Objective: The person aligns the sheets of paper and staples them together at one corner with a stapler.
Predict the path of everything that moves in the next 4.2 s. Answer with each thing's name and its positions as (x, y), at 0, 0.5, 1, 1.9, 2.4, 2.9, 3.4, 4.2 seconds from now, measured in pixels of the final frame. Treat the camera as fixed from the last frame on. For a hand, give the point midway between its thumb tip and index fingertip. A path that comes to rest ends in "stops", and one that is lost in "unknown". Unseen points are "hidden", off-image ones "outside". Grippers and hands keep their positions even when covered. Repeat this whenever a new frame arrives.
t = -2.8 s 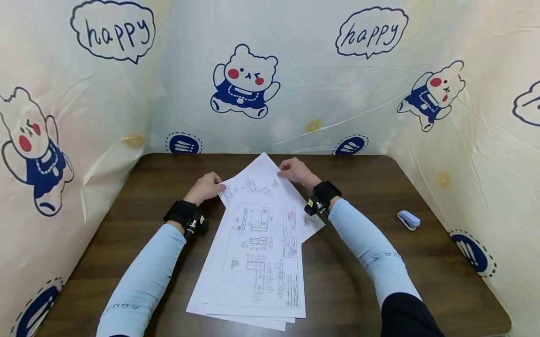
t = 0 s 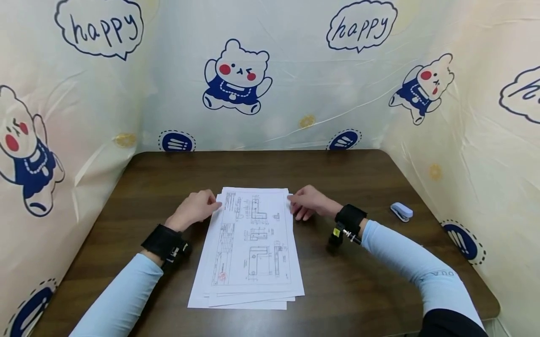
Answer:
stack of printed papers: (251, 249) (249, 246) (248, 244) (256, 168) (255, 160) (256, 153) (257, 157) (262, 195)
left hand: (210, 206) (217, 190) (217, 196) (201, 127) (211, 126) (217, 130) (221, 141) (221, 179)
right hand: (283, 204) (285, 195) (282, 195) (280, 134) (285, 142) (284, 137) (282, 144) (283, 177)

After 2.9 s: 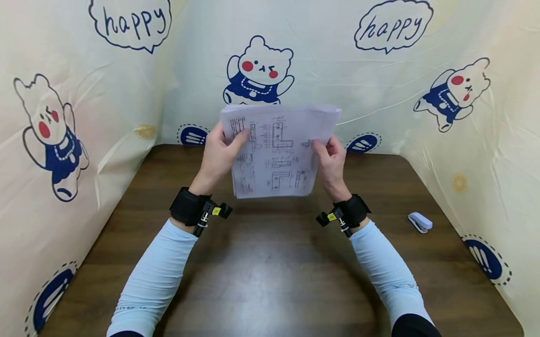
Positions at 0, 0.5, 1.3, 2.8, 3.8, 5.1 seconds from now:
stack of printed papers: (277, 153) (277, 157) (278, 195) (286, 225) (285, 225) (282, 232)
small light blue stapler: (420, 222) (420, 222) (420, 222) (420, 222) (419, 217) (311, 183)
left hand: (239, 127) (242, 139) (238, 176) (249, 204) (247, 202) (245, 210)
right hand: (306, 138) (303, 145) (300, 178) (343, 202) (406, 208) (301, 175)

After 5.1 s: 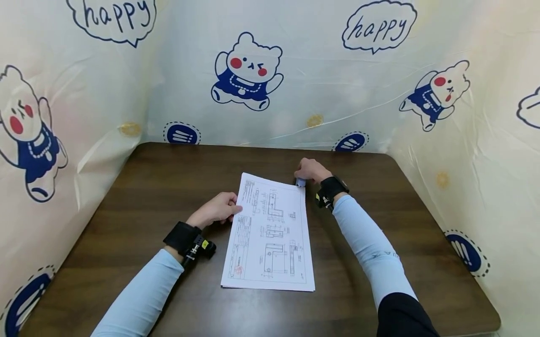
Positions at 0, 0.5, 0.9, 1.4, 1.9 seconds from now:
left hand: (233, 209) (232, 206) (276, 175) (295, 178) unknown

